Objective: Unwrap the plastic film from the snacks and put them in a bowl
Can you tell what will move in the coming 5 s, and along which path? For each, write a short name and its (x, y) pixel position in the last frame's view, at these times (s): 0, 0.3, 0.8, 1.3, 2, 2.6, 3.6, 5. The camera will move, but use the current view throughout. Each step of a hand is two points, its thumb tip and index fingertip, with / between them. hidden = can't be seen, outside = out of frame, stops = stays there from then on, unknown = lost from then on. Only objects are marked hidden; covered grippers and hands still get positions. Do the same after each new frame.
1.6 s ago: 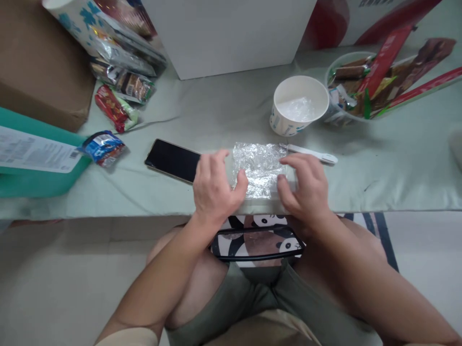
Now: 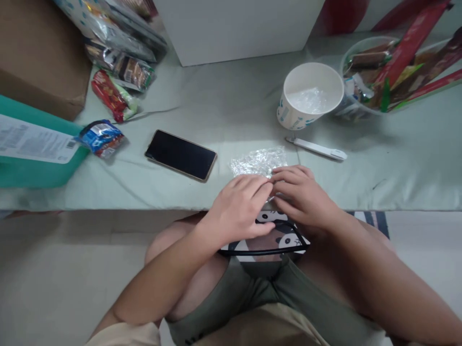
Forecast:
small clear plastic film: (260, 166) (262, 166) (264, 173) (261, 183) (281, 187) (276, 174) (274, 160) hidden
left hand: (271, 213)/(272, 192) (250, 181)/(255, 183) (241, 173)/(246, 155) (241, 162)/(244, 165) (280, 192)/(277, 185) (275, 181)/(272, 184) (278, 162)/(265, 159) (260, 153)/(254, 159)
right hand: (276, 196)/(269, 198) (278, 192)/(279, 180) (282, 168)/(286, 156) (248, 208)/(245, 200) (278, 184)/(279, 176) (283, 176)/(280, 181) (273, 172)/(283, 147) unknown

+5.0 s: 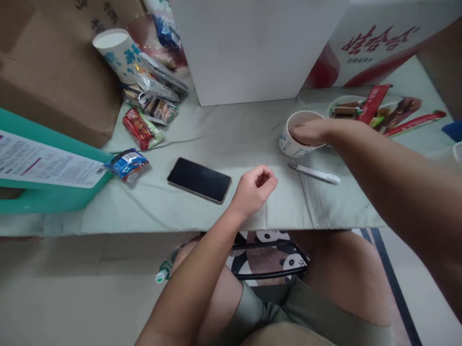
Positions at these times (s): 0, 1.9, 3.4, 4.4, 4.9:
large clear plastic wrapping film: (142, 129) (236, 139) (293, 157) (280, 164) (284, 171)
bunch of red and green snack bars: (142, 129) (238, 140) (287, 159) (275, 166) (277, 171)
white utility knife: (315, 173) (315, 173) (302, 165) (327, 171) (330, 173)
left hand: (277, 179)/(272, 184) (205, 156)/(204, 171) (288, 170)/(280, 172) (281, 172)/(265, 147) (271, 161)/(266, 147)

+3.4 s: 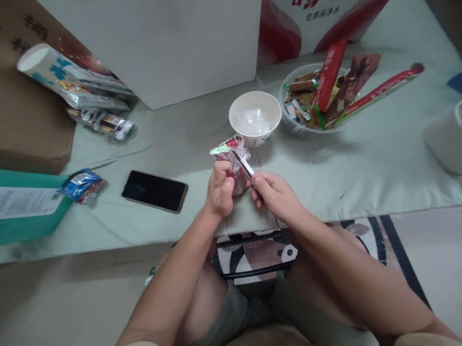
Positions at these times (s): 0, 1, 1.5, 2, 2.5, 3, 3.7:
large clear plastic wrapping film: (234, 161) (224, 171) (235, 177) (242, 181) (213, 199) (222, 222) (190, 228)
bunch of red and green snack bars: (232, 163) (228, 170) (233, 175) (239, 179) (232, 185) (239, 188) (237, 189)
white utility knife: (247, 168) (289, 166) stops
left hand: (230, 178)/(229, 178) (235, 176)/(210, 151) (225, 164)/(215, 150) (197, 168)/(189, 168) (183, 185)/(186, 183) (206, 192)/(197, 170) (195, 179)/(198, 183)
right hand: (248, 173)/(249, 189) (270, 172)/(266, 156) (263, 187)/(255, 192) (299, 169)/(288, 169) (251, 178)/(247, 179) (245, 229)/(256, 231) (235, 199)/(224, 170)

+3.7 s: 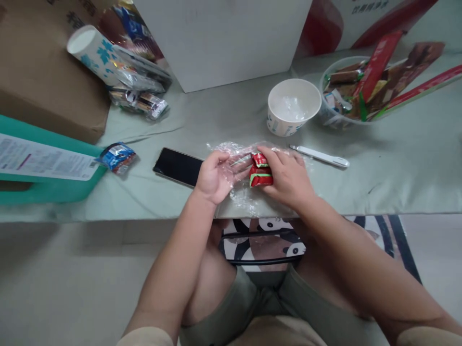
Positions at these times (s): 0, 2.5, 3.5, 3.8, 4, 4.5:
large clear plastic wrapping film: (245, 185) (273, 183) stops
bunch of red and green snack bars: (266, 170) (455, 18) (405, 52) (395, 59) (387, 65) (417, 0)
left hand: (232, 154)/(234, 157) (249, 141)/(246, 149) stops
right hand: (262, 181)/(255, 150) (430, 5)/outside unknown

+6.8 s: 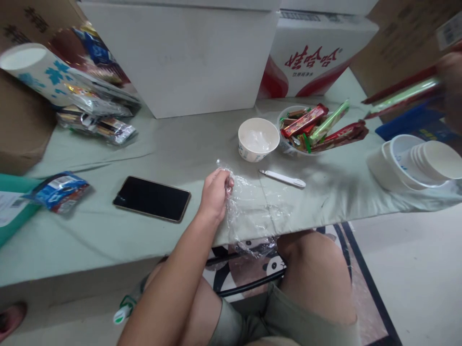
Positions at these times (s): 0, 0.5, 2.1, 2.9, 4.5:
bunch of red and green snack bars: hidden hidden (347, 76) (322, 125) (334, 119)

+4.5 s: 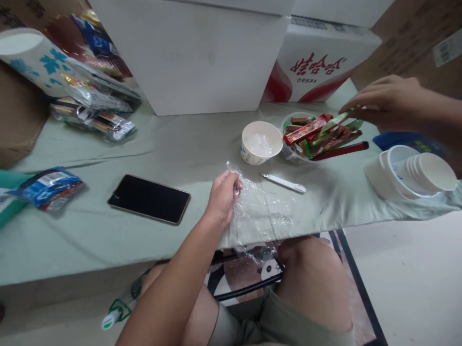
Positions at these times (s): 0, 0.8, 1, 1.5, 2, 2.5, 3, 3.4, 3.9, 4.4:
large clear plastic wrapping film: (260, 211) (245, 199) (239, 203) (242, 192) (249, 192) (246, 189) (234, 195) (247, 211) (280, 224) (246, 219)
left hand: (239, 176)/(235, 183) (232, 169)/(226, 174) (214, 171)/(213, 175) (191, 166)/(190, 166) (185, 162)/(183, 164) (219, 191)/(205, 155) (196, 202)/(197, 175) (191, 229)/(198, 186) (239, 231)/(243, 208) (204, 235)/(208, 238)
right hand: (339, 112)/(337, 112) (283, 200)/(285, 177) (275, 179)/(272, 183) (293, 172)/(291, 177) (315, 176)/(320, 174) (246, 232)/(241, 221) (272, 224)/(263, 225) (304, 222)/(303, 230) (326, 248)/(325, 257) (288, 277)/(275, 251)

